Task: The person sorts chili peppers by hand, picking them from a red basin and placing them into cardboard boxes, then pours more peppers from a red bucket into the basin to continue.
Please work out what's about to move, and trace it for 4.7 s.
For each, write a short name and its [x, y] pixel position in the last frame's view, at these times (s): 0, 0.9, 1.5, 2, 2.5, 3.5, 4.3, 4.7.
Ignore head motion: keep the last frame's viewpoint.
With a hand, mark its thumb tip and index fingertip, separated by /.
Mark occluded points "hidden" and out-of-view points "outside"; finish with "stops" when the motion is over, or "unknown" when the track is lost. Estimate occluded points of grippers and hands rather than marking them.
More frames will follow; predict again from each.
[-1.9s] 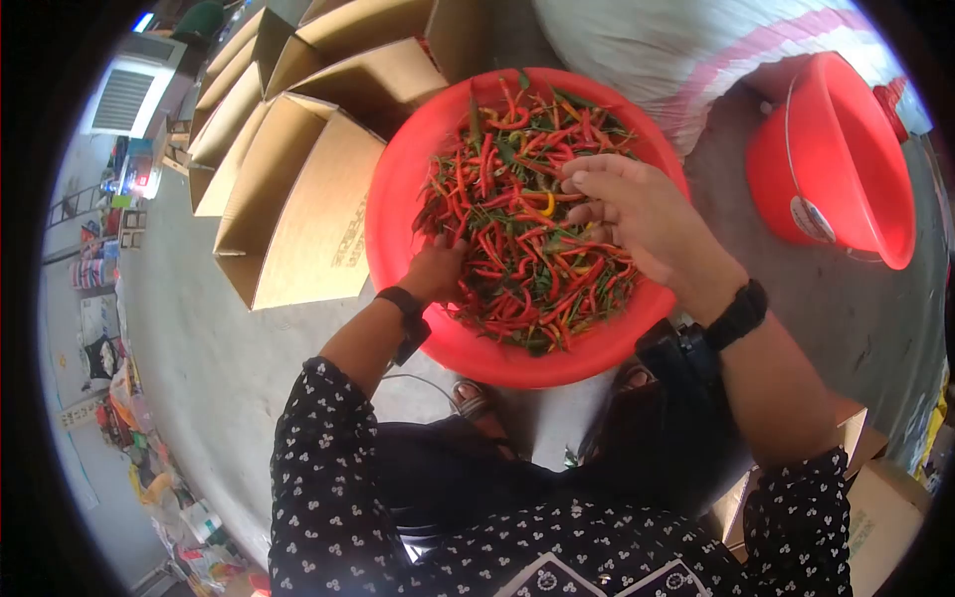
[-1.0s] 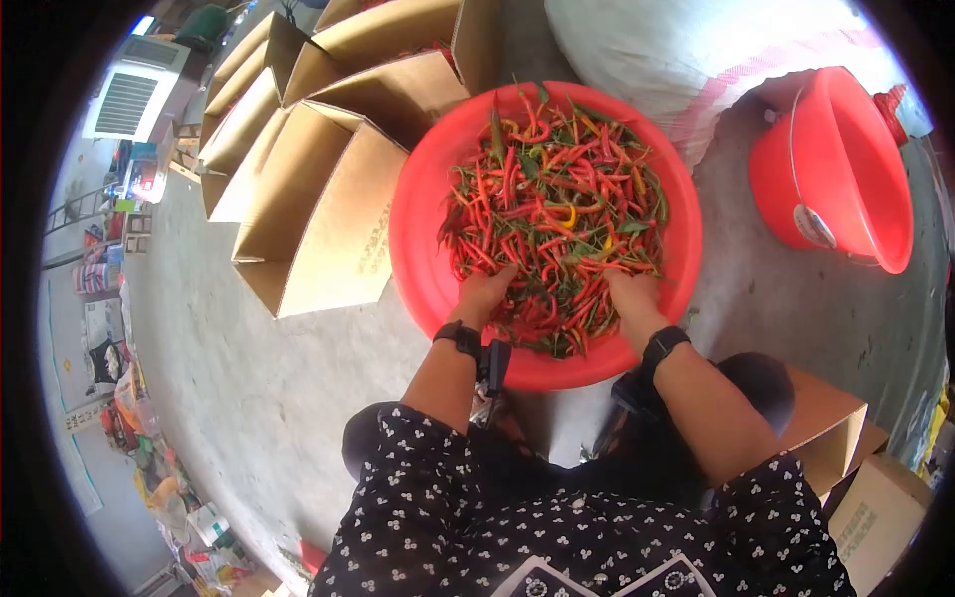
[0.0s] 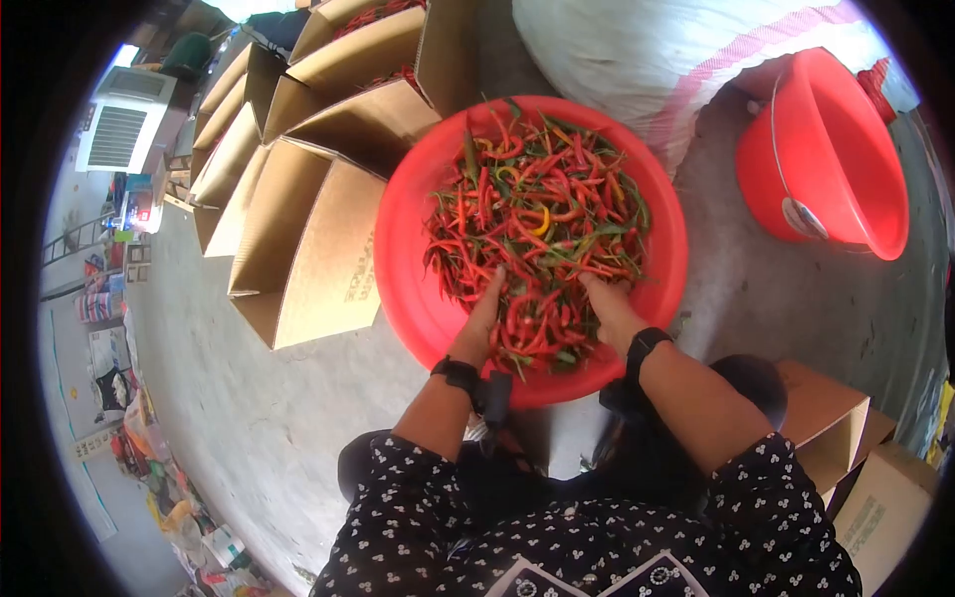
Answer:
double handful of mixed chili peppers: [543, 310] [495, 175] [502, 175] [502, 175] hidden hidden hidden hidden
bunch of red chili peppers: hidden hidden hidden hidden hidden [601, 289] [615, 272] [613, 281]
left hand: [502, 266]/[532, 281] [401, 125]/[450, 128] [431, 205]/[419, 171] [497, 329]/[499, 330] [554, 227]/[546, 250] [568, 249]/[557, 267] [555, 288]/[557, 278] [579, 260]/[593, 271]
right hand: [584, 273]/[600, 278] [566, 157]/[534, 164] [578, 124]/[547, 141] [571, 189]/[565, 196] [582, 258]/[584, 267] [598, 263]/[600, 271] [612, 251]/[627, 242] [600, 269]/[601, 263]

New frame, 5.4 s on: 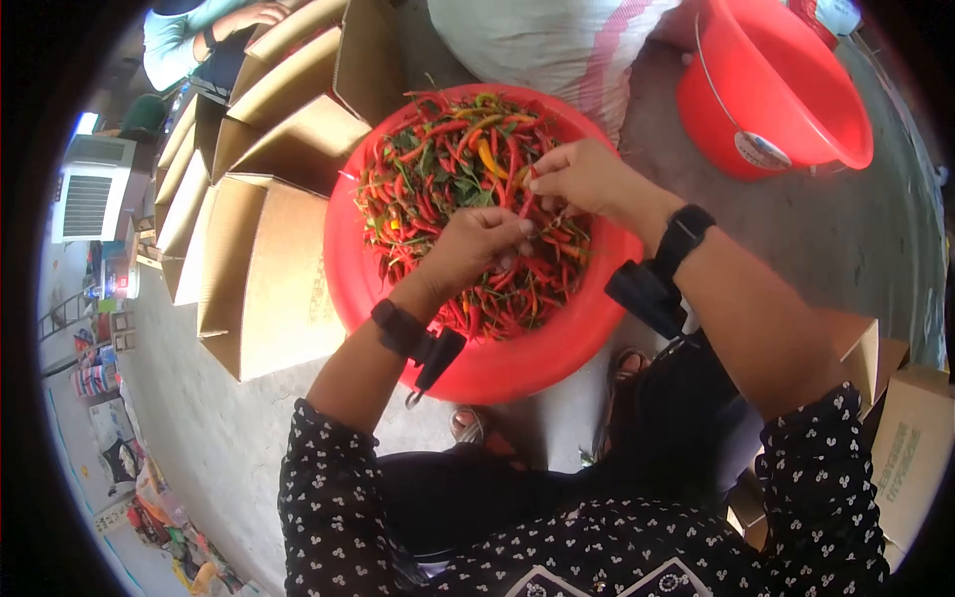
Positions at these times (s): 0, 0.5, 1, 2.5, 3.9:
bunch of red chili peppers: [546, 206] [576, 178] [566, 181] [599, 147] [551, 189]
left hand: [527, 223]/[525, 240] [544, 294]/[550, 287] [559, 294]/[562, 290] [561, 261]/[567, 249] [524, 220]/[536, 231]
right hand: [532, 186]/[528, 183] [567, 157]/[551, 158] [553, 162]/[546, 174] [587, 113]/[581, 122] [521, 169]/[527, 174]

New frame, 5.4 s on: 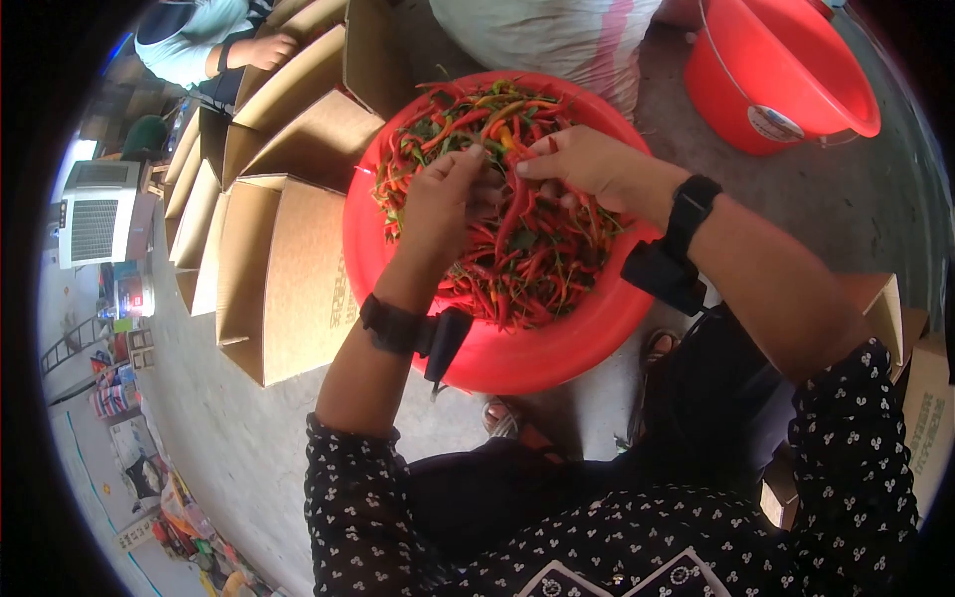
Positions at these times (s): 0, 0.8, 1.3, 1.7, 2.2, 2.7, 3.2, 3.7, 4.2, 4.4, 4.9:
bunch of red chili peppers: [555, 182] [564, 172] [577, 175] [583, 181] [583, 189] [584, 203] [577, 211] [585, 206] [582, 202] [588, 195] [604, 174]
left hand: [475, 150]/[486, 168] [495, 209]/[494, 215] [503, 235]/[506, 227] [483, 225]/[488, 246] [503, 230]/[500, 211] [496, 231]/[501, 215] [486, 200]/[486, 202] [456, 248]/[459, 242] [465, 214]/[474, 224] [460, 215]/[466, 220] [508, 144]/[492, 132]
right hand: [517, 170]/[521, 175] [535, 142]/[540, 149] [545, 142]/[560, 150] [555, 155]/[553, 157] [547, 160]/[555, 162] [540, 180]/[548, 185] [537, 204]/[543, 205] [548, 196]/[556, 194] [546, 193]/[553, 191] [557, 184]/[563, 183] [568, 143]/[576, 149]

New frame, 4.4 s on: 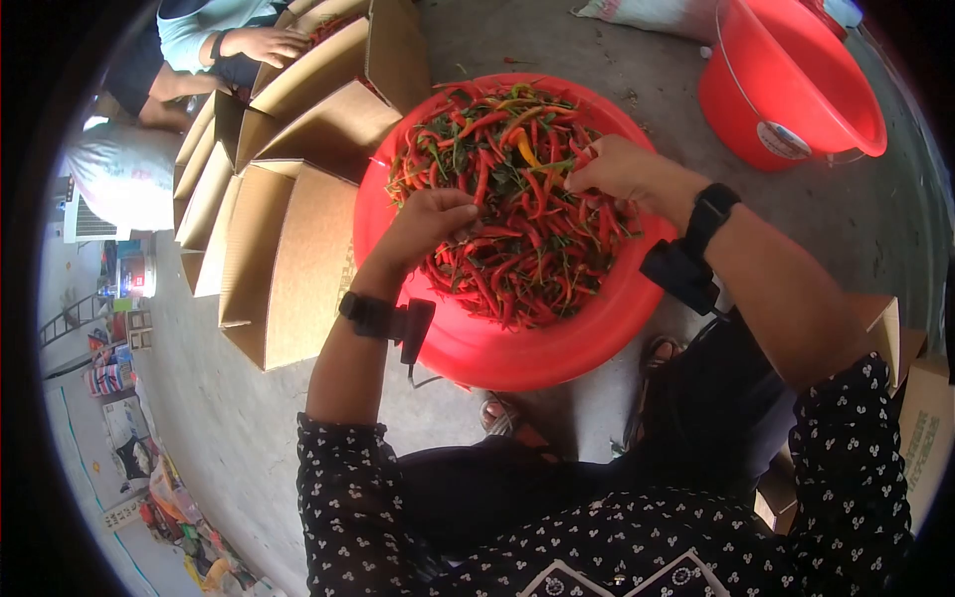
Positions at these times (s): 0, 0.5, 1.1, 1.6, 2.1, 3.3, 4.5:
bunch of red chili peppers: [600, 197] [616, 178] [616, 169] [633, 146] [608, 150] [626, 148] [594, 183]
left hand: [473, 210]/[479, 215] [525, 144]/[509, 131] [457, 140]/[458, 130] [543, 148]/[556, 134] [539, 141]/[553, 136] [542, 131]/[533, 146] [469, 124]/[477, 120]
right hand: [570, 185]/[576, 185] [583, 146]/[590, 152] [579, 131]/[584, 141] [602, 112]/[609, 126] [571, 119]/[572, 121] [595, 128]/[596, 138] [551, 164]/[552, 165]

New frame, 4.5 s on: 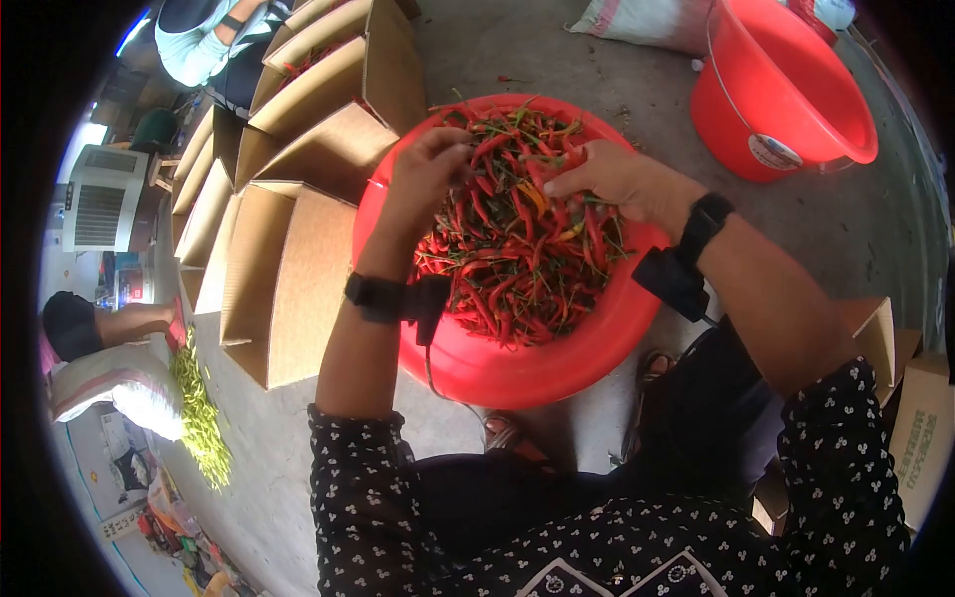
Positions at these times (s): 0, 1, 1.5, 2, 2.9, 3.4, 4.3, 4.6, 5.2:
bunch of red chili peppers: [588, 206] [596, 194] [588, 194] [577, 193] [575, 194] [574, 195] [584, 203] [584, 225] [578, 182]
left hand: [466, 149]/[473, 144] [440, 148]/[449, 133] [491, 160]/[492, 147] [476, 237]/[467, 240] [481, 267]/[479, 258] [507, 251]/[512, 245] [519, 270]/[529, 277] [534, 240]/[535, 250] [495, 256]/[489, 265]
right hand: [546, 188]/[547, 189] [557, 163]/[561, 167] [551, 162]/[557, 166] [549, 170]/[548, 170] [548, 170]/[549, 173] [541, 169]/[553, 174] [553, 176]/[556, 179] [543, 212]/[549, 200] [553, 143]/[556, 151]

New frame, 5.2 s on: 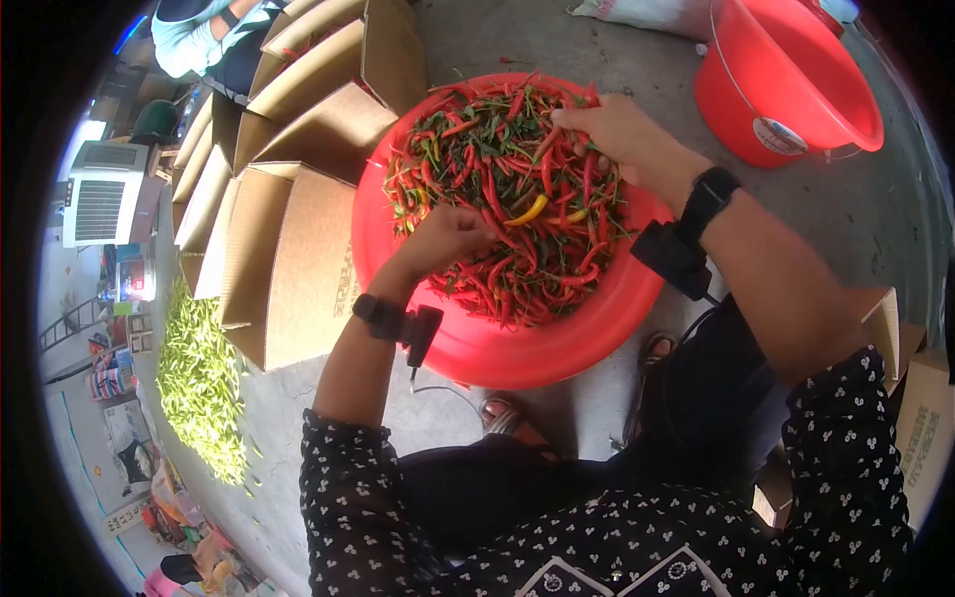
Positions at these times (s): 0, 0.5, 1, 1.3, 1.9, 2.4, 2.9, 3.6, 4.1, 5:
bunch of red chili peppers: [579, 157] [571, 166] [567, 187] [568, 188] [567, 199] [568, 194] [563, 194] [573, 189] [562, 187] [530, 174]
left hand: [494, 232]/[488, 242] [475, 253]/[462, 256] [492, 218]/[499, 224] [514, 269]/[521, 258] [505, 221]/[509, 238] [449, 260]/[433, 264] [491, 204]/[494, 210] [434, 235]/[416, 233] [480, 228]/[482, 230] [541, 198]/[547, 190]
right hand: [552, 117]/[556, 125] [542, 138]/[546, 150] [534, 178]/[538, 176] [533, 176]/[537, 174] [531, 188]/[531, 188] [535, 181]/[535, 184] [530, 179]/[528, 182] [535, 174]/[536, 176] [524, 176]/[527, 179] [510, 138]/[512, 137]

